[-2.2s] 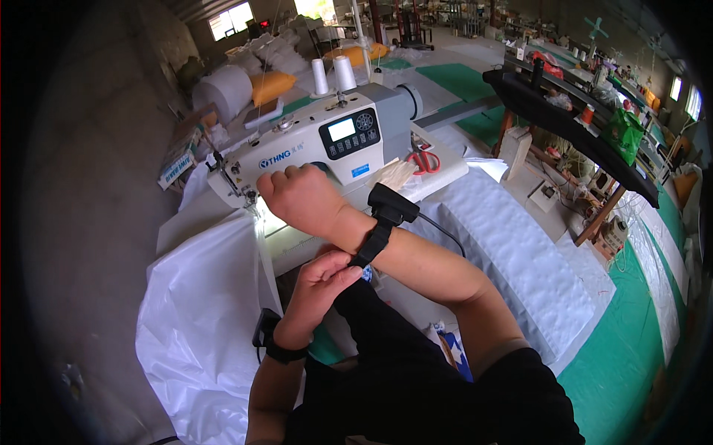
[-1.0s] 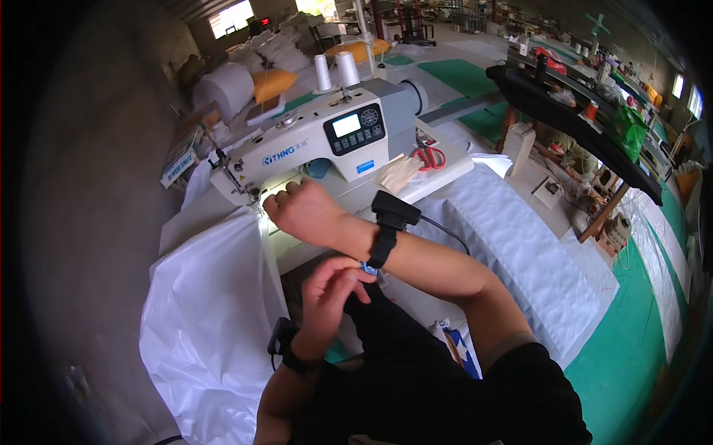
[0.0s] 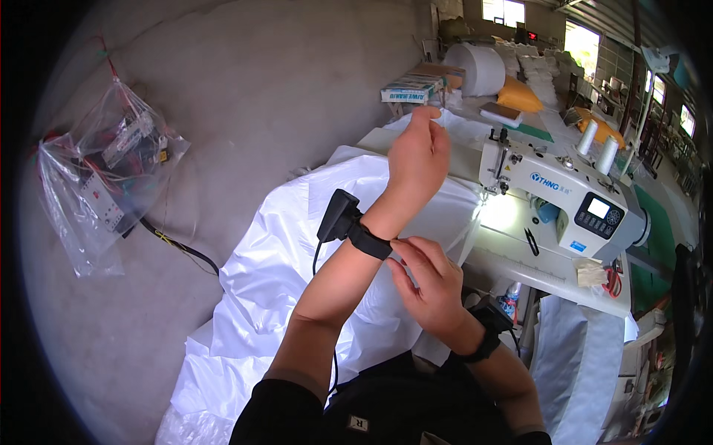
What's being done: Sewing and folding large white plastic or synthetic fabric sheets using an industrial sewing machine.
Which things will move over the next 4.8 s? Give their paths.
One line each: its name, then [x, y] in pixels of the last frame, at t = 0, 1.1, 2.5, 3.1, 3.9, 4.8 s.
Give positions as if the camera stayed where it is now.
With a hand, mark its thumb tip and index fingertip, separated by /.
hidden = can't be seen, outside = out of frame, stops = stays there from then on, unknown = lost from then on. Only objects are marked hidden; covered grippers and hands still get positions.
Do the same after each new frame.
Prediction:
left hand: [441, 130]/[436, 118] [460, 129]/[468, 107] [481, 212]/[481, 212] [392, 222]/[394, 209] [349, 267]/[345, 262] [404, 333]/[402, 331]
right hand: [396, 264]/[399, 240] [396, 266]/[404, 262] [415, 279]/[414, 268] [350, 297]/[324, 273] [292, 331]/[281, 319] [239, 269]/[234, 274]

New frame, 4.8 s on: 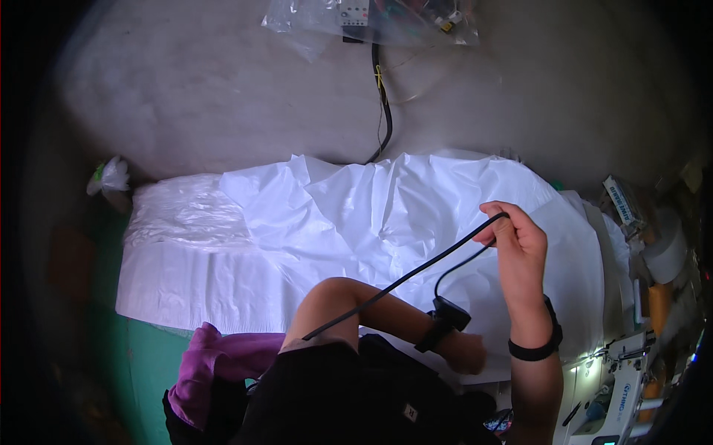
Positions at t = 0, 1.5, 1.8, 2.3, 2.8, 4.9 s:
left hand: [469, 367]/[468, 363] [534, 255]/[536, 245] [542, 253]/[541, 245] [553, 254]/[551, 250] [583, 242]/[581, 231] [581, 264]/[578, 259]
right hand: [498, 216]/[484, 210] [499, 299]/[515, 277] [508, 299]/[523, 279] [526, 289]/[542, 267] [556, 294]/[572, 275] [550, 323]/[553, 311]

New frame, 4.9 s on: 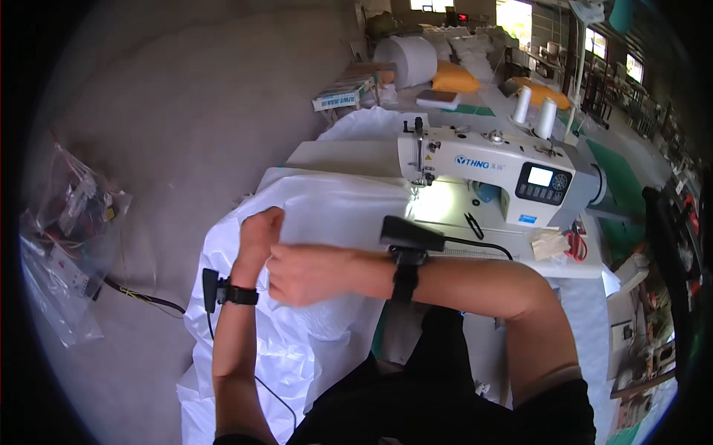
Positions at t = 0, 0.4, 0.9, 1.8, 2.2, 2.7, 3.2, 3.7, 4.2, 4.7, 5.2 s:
left hand: [281, 219]/[279, 219] [353, 302]/[369, 275] [361, 290]/[378, 264] [290, 244]/[281, 225] [442, 271]/[444, 252] [511, 278]/[510, 270] [508, 284]/[507, 277] [505, 299]/[506, 289] [491, 315]/[496, 304] [485, 333]/[496, 318] [492, 335]/[500, 319]
right hand: [299, 284]/[288, 278] [299, 307]/[301, 308] [292, 240]/[300, 241] [330, 176]/[331, 176] [404, 168]/[405, 163] [493, 187]/[494, 184] [486, 196]/[489, 193] [480, 200]/[484, 193] [427, 242]/[427, 221] [423, 269]/[432, 265] [432, 267]/[441, 264]

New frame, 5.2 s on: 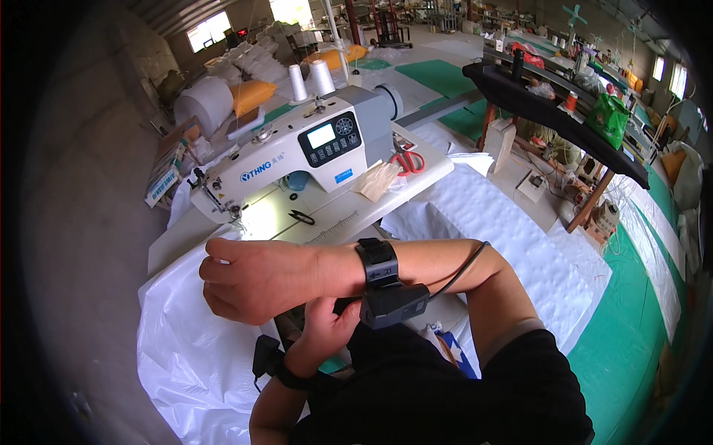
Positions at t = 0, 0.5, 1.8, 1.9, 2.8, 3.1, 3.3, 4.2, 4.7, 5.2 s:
left hand: [360, 300]/[357, 282] [374, 301]/[368, 276] [221, 225]/[220, 221] [231, 245]/[231, 241] [158, 271]/[146, 259] [150, 262]/[138, 251] [160, 276]/[150, 267] [156, 300]/[150, 292] [151, 298]/[147, 298] [157, 347]/[149, 343]
right hand: [239, 294]/[239, 287] [247, 285]/[239, 275] [253, 302]/[230, 293] [231, 315]/[203, 297] [194, 401]/[189, 399] [197, 415]/[191, 415] [196, 414]/[186, 416] [187, 419]/[172, 423] [171, 406]/[155, 408] [156, 397]/[145, 415]

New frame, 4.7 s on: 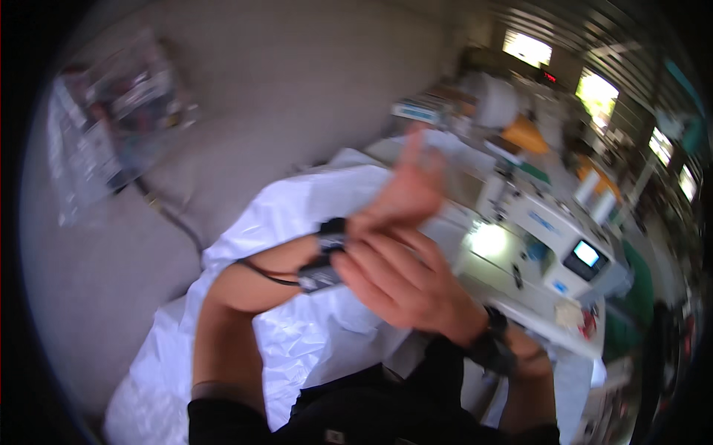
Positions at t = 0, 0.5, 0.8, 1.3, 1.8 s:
left hand: [420, 192]/[419, 188] [348, 205]/[347, 194] [331, 221]/[327, 209] [327, 239]/[321, 226] [370, 207]/[369, 190]
right hand: [359, 274]/[349, 259] [330, 240]/[298, 232] [296, 241]/[270, 236] [305, 234]/[295, 223] [401, 294]/[387, 279]

